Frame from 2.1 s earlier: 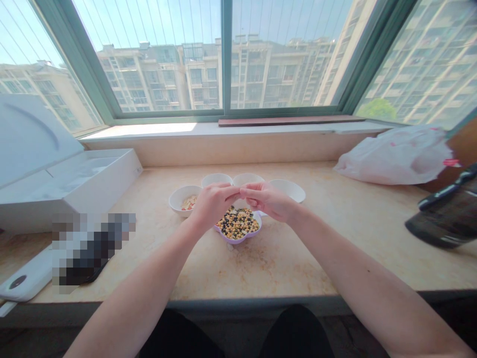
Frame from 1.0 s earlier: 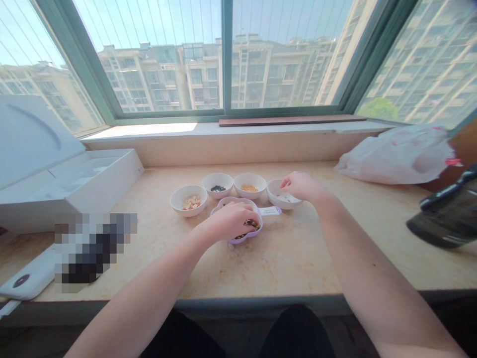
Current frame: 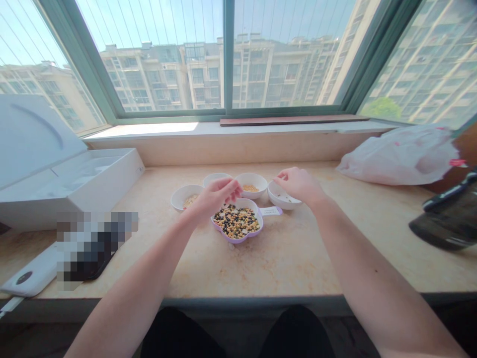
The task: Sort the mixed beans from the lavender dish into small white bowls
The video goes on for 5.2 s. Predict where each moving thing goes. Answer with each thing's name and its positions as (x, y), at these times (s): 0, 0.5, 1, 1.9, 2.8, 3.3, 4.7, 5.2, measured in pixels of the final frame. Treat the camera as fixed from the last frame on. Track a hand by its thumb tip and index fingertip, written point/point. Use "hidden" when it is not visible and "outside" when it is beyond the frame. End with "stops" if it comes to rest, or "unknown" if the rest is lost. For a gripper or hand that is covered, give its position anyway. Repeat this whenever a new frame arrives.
yellow soybean: (236, 182) (215, 165) (239, 193) (249, 183) hidden hidden hidden hidden
left hand: (241, 182)/(239, 197) (216, 164)/(215, 171) (235, 190)/(236, 193) (238, 202)/(242, 199) (237, 216)/(239, 224) (240, 206)/(241, 210) (217, 183)/(217, 182) (218, 184)/(218, 183)
right hand: (275, 180)/(276, 183) (249, 190)/(250, 194) (242, 202)/(241, 206) (248, 186)/(246, 189) (254, 183)/(253, 184) (253, 185)/(252, 186) (233, 225)/(229, 223) (238, 219)/(229, 222)

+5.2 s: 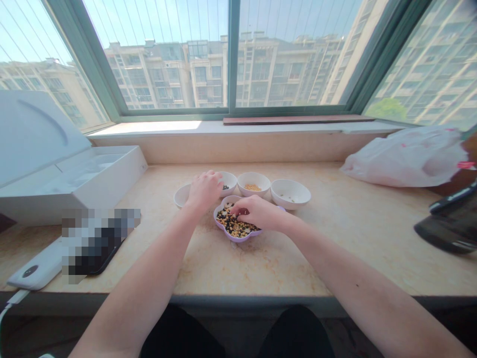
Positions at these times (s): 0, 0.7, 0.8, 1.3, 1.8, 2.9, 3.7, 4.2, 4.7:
yellow soybean: hidden (231, 200) (235, 193) (260, 167) (255, 177) hidden hidden hidden hidden
pale peanut kernel: hidden hidden hidden hidden hidden (244, 200) (198, 194) hidden hidden
left hand: (221, 183)/(221, 182) (226, 187)/(228, 188) (230, 191)/(232, 192) (247, 225)/(246, 226) (247, 223)/(248, 229) (244, 204)/(244, 211) (193, 199)/(195, 200) (198, 199)/(193, 199) (198, 198)/(195, 199)
right hand: (240, 218)/(232, 221) (236, 208)/(231, 205) (238, 201)/(233, 198) (258, 173)/(255, 173) (257, 180)/(254, 180) (252, 184)/(250, 185) (227, 224)/(221, 222) (229, 222)/(227, 223) (234, 222)/(230, 226)

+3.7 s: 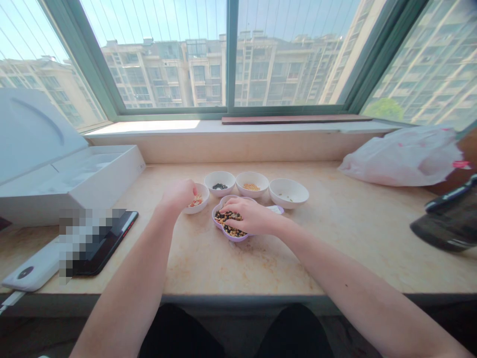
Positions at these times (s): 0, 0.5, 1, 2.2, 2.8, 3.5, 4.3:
black bean: hidden hidden hidden (256, 170) (243, 185) (241, 186) hidden
left hand: (191, 199)/(194, 199) (196, 199)/(192, 199) (196, 197)/(193, 199) (230, 191)/(233, 192) (244, 193)/(249, 187) (240, 186)/(243, 188) (219, 180)/(223, 175)
right hand: (226, 224)/(219, 221) (227, 221)/(225, 222) (233, 222)/(228, 226) (256, 170)/(250, 175) (242, 188)/(239, 193) (240, 190)/(239, 199) (235, 221)/(229, 228)

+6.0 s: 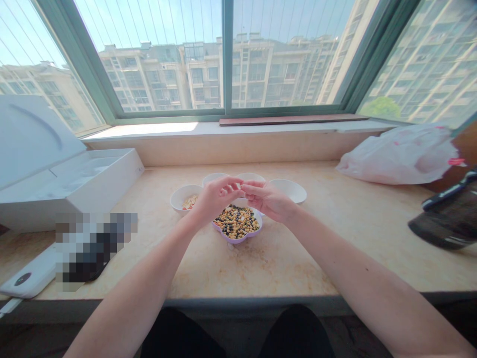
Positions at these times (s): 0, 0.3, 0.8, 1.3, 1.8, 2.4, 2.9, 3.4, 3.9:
pale peanut kernel: (241, 184) (240, 186) (219, 177) (195, 194) hidden hidden hidden hidden hidden
yellow soybean: hidden hidden hidden hidden hidden (235, 213) (237, 192) (256, 169) (247, 177)
left hand: (242, 191)/(245, 185) (240, 189)/(242, 187) (220, 178)/(219, 180) (191, 196)/(192, 200) (193, 202)/(191, 204) (195, 198)/(193, 201) (195, 195)/(194, 199) (235, 209)/(238, 211) (236, 217)/(240, 224)
right hand: (241, 187)/(239, 189) (239, 191)/(235, 190) (240, 206)/(233, 208) (244, 228)/(238, 232) (243, 227)/(235, 229) (238, 217)/(235, 220) (235, 196)/(237, 197) (253, 169)/(254, 177) (251, 181)/(245, 180)

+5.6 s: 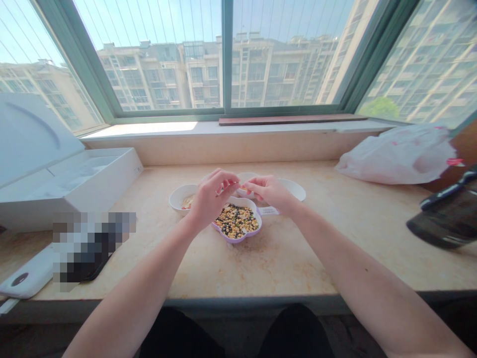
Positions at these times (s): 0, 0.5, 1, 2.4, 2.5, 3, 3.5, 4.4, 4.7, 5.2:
yellow soybean: (238, 181) (224, 171) (244, 189) (252, 179) hidden hidden hidden hidden hidden hidden
pale peanut kernel: hidden hidden hidden hidden hidden (230, 186) (192, 191) hidden hidden hidden
black bean: hidden hidden hidden hidden hidden hidden hidden hidden (233, 204) (250, 179)
left hand: (237, 185)/(238, 186) (225, 166)/(229, 178) (244, 191)/(243, 193) (242, 220)/(243, 222) (242, 220)/(242, 222) (229, 189)/(231, 193) (188, 194)/(191, 198) (190, 194)/(190, 197) (194, 190)/(193, 193) (240, 187)/(243, 181)
right hand: (242, 186)/(242, 192) (240, 185)/(237, 193) (241, 186)/(242, 196) (251, 184)/(250, 180) (251, 184)/(249, 181) (245, 194)/(243, 196) (249, 227)/(252, 228) (243, 223)/(241, 228) (233, 207)/(235, 212) (247, 177)/(248, 187)

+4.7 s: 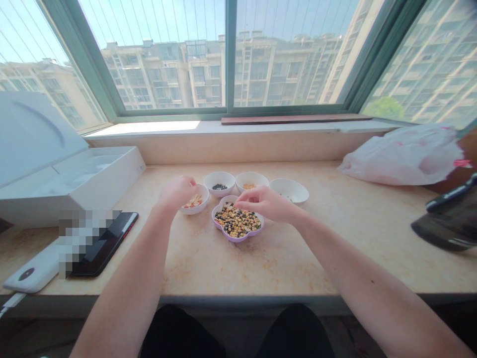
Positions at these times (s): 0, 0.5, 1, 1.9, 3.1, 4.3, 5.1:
black bean: (236, 204) (253, 178) (244, 188) (218, 180) hidden hidden hidden
yellow soybean: hidden hidden hidden hidden (235, 192) (258, 174) hidden
left hand: (196, 189)/(195, 192) (243, 187)/(246, 181) (243, 191)/(245, 193) (217, 178)/(219, 181) (225, 187)/(227, 188) (245, 225)/(244, 230) (248, 188)/(241, 200)
right hand: (235, 206)/(237, 211) (250, 176)/(251, 186) (242, 189)/(241, 196) (235, 235)/(240, 234) (238, 191)/(234, 198) (261, 179)/(256, 177) (256, 180)/(254, 178)

